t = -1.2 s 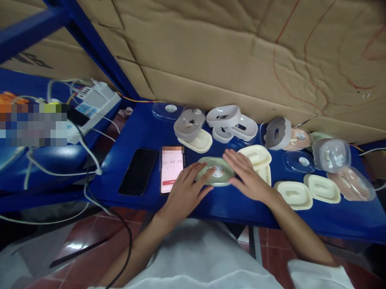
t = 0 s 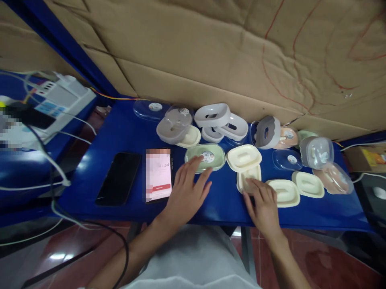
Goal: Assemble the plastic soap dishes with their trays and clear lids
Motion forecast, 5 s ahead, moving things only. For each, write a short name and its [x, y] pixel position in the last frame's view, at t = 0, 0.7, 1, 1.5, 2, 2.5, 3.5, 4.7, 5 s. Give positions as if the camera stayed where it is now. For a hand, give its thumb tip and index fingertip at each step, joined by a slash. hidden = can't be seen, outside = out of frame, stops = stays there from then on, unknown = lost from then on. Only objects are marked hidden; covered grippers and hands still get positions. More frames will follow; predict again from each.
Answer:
cream soap tray: [249, 178] [217, 189] [212, 197] [213, 197] [212, 194] [211, 193] hidden hidden hidden
grey slotted soap dish: [268, 132] [269, 133] [277, 149] [213, 199] [212, 195] [213, 194] [214, 197] [266, 144] [264, 145]
clear lid with sticker: [255, 132] [255, 132] [255, 132] [255, 132] [258, 137] [246, 186] [213, 194] [266, 142] [264, 143]
left hand: [209, 180]/[212, 169] [207, 207]/[205, 201] [204, 212]/[201, 202] [201, 213]/[208, 195] [200, 209]/[207, 192] [202, 209]/[201, 188] [201, 211]/[204, 194] [198, 203]/[202, 194] [198, 202]/[202, 194]
right hand: [246, 193]/[247, 176] [268, 135]/[273, 134] [263, 168]/[271, 154] [221, 216]/[214, 204] [256, 152]/[253, 144] [273, 188]/[266, 177] [225, 210]/[215, 200] [262, 156]/[272, 142] [249, 167]/[251, 151]

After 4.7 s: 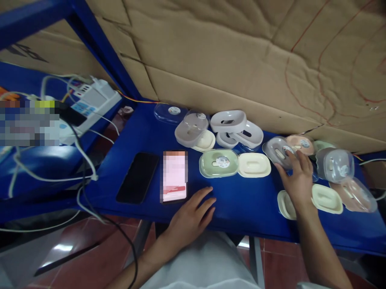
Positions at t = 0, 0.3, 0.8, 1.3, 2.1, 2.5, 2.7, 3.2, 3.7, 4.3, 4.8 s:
cream soap tray: [254, 165] [254, 166] [240, 199] [225, 205] [226, 197] stops
grey slotted soap dish: [249, 134] [249, 134] [249, 134] [253, 136] [227, 199] [227, 199] [227, 199] [226, 197] [226, 202] stops
grey slotted soap dish: [228, 121] [228, 121] [228, 121] [228, 121] [228, 121] [228, 121] [228, 121] [228, 121] [228, 121] [229, 123] [253, 149]
left hand: [211, 208]/[216, 199] [211, 207]/[215, 199] [226, 215]/[237, 204] [213, 221]/[221, 212] [216, 214]/[223, 200] [216, 214]/[223, 200] [218, 215]/[222, 200] [219, 217]/[224, 208] [217, 218]/[221, 213] [218, 217]/[222, 212] [216, 217]/[222, 205]
right hand: [276, 164]/[286, 151] [262, 175]/[265, 159] [260, 187]/[260, 170] [254, 151]/[255, 142] [239, 215]/[227, 209] [239, 215]/[225, 208] [241, 216]/[225, 209] [235, 215]/[224, 206] [232, 215]/[234, 201] [238, 146]/[239, 131] [254, 173]/[255, 161]

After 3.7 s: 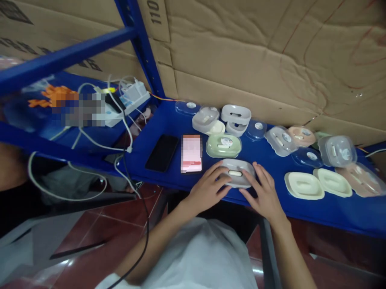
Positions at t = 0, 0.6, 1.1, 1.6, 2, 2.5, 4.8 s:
grey slotted soap dish: [236, 173] [238, 173] [235, 169] [238, 173] [241, 174] [238, 174] [376, 201]
clear lid with sticker: [256, 130] [256, 130] [256, 130] [256, 130] [256, 130] [258, 127] [376, 198]
grey slotted soap dish: [236, 114] [237, 113] [257, 126] [266, 160] [272, 156] stops
left hand: [228, 186]/[232, 181] [229, 185]/[233, 180] [227, 185]/[232, 173] [227, 185]/[230, 182] [228, 185]/[231, 182] [227, 186]/[230, 181] [226, 182]/[230, 177]
right hand: [242, 188]/[243, 170] [245, 127]/[245, 115] [260, 146]/[260, 136] [263, 174]/[262, 166] [263, 139]/[263, 132] [252, 134]/[262, 127] [346, 190]/[384, 192]

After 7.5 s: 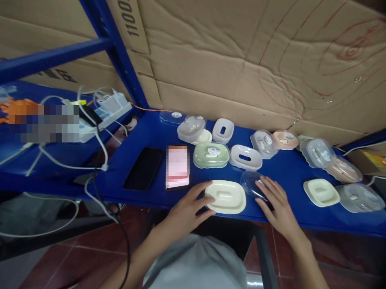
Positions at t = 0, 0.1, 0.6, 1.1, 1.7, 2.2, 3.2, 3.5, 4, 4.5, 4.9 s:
grey slotted soap dish: [245, 157] [245, 157] [248, 159] [256, 180] [222, 194] [224, 194] [220, 195] [221, 196] [274, 177] [284, 172] [284, 172]
cream soap tray: [225, 197] [225, 195] [222, 187] [217, 196] [218, 191] [221, 191] hidden hidden hidden hidden hidden
clear lid with sticker: [256, 185] [264, 180] [285, 189] [285, 189] [285, 189] [285, 189] [221, 194] [221, 195] [275, 174] [285, 169] [285, 169]
left hand: [211, 210]/[216, 201] [211, 209]/[215, 204] [208, 205]/[210, 202] [207, 214]/[211, 210] [209, 212]/[215, 199] [209, 211]/[215, 198] [207, 210]/[207, 186] [208, 211]/[209, 187] [205, 211]/[208, 188] [202, 206]/[210, 196] [189, 139]/[186, 126]
right hand: [258, 199]/[255, 182] [264, 194]/[263, 179] [250, 172]/[245, 164] [257, 199]/[254, 189] [240, 210]/[228, 201] [306, 197]/[311, 186] [224, 211]/[218, 197] [224, 212]/[218, 198] [264, 193]/[265, 177] [228, 143]/[221, 137] [192, 131]/[191, 115]

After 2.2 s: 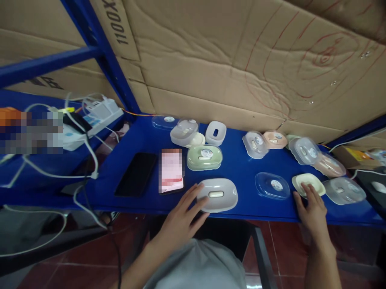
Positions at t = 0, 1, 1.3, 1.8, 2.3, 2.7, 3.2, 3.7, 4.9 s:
grey slotted soap dish: [217, 195] [214, 196] [215, 198] [265, 175] [274, 170] stops
clear lid with sticker: [272, 185] [215, 195] [215, 196] [266, 173] [274, 168] stops
grey slotted soap dish: [183, 134] [183, 134] [183, 134] [183, 134] [183, 134] [182, 135] [181, 128] [177, 122] [233, 197]
clear lid with sticker: [188, 126] [188, 126] [188, 126] [188, 126] [188, 126] [188, 129] [203, 132] stops
cream soap tray: [197, 140] [197, 140] [197, 140] [197, 140] [197, 140] [197, 140] [197, 140] [181, 139] [233, 213]
left hand: [204, 213]/[209, 200] [202, 212]/[200, 188] [203, 214]/[203, 190] [200, 213]/[202, 190] [196, 209]/[204, 198] [181, 143]/[179, 130] [176, 136]/[175, 131] [172, 132]/[170, 127] [216, 216]/[224, 206]
right hand: [296, 193]/[300, 183] [218, 212]/[212, 198] [219, 213]/[212, 200] [256, 192]/[256, 176] [220, 145]/[213, 140] [185, 135]/[183, 119] [211, 133]/[204, 128] [177, 144]/[181, 136] [252, 216]/[258, 198]

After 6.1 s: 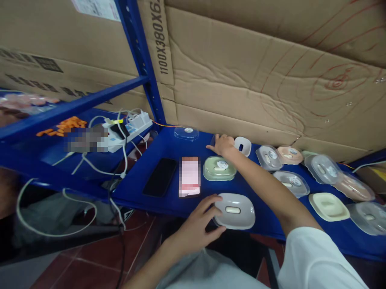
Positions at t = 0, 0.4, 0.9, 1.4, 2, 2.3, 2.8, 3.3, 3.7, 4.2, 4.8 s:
green soap dish with clear lid: [220, 169] [220, 169] [220, 169] [220, 169] [220, 169] [220, 169] [218, 162] [205, 138] stops
grey slotted soap dish: [233, 211] [232, 210] [234, 212] [234, 216] [234, 215] [243, 201] [250, 180] [212, 155] stops
clear lid with sticker: [220, 144] [240, 166] [234, 209] [234, 213] [234, 211] [244, 198] [251, 178] [212, 153] stops
grey slotted soap dish: [242, 147] [242, 147] [242, 147] [242, 147] [242, 147] [242, 147] [242, 147] [240, 146] [240, 158] [249, 191] [250, 191]
clear lid with sticker: [186, 133] [186, 133] [186, 133] [186, 133] [186, 133] [186, 133] [186, 133] [186, 133] [182, 133] [179, 136] [184, 139]
cream soap tray: [329, 206] [329, 206] [329, 206] [329, 206] [329, 206] [329, 206] [329, 206] [329, 206] [329, 206] [329, 206] [303, 222]
left hand: [220, 228]/[223, 219] [218, 225]/[217, 191] [223, 229]/[213, 187] [222, 231]/[218, 191] [223, 227]/[223, 194] [219, 220]/[225, 199] [214, 170]/[221, 164] [192, 148]/[199, 137] [181, 142]/[183, 130] [183, 140]/[176, 136] [179, 145]/[177, 140]
right hand: [205, 145]/[217, 138] [242, 181]/[241, 161] [241, 230]/[235, 214] [239, 235]/[232, 218] [236, 231]/[229, 217] [244, 216]/[240, 200] [255, 193]/[249, 178] [234, 161]/[230, 147] [239, 174]/[240, 165] [273, 208]/[265, 196] [289, 234]/[288, 225]

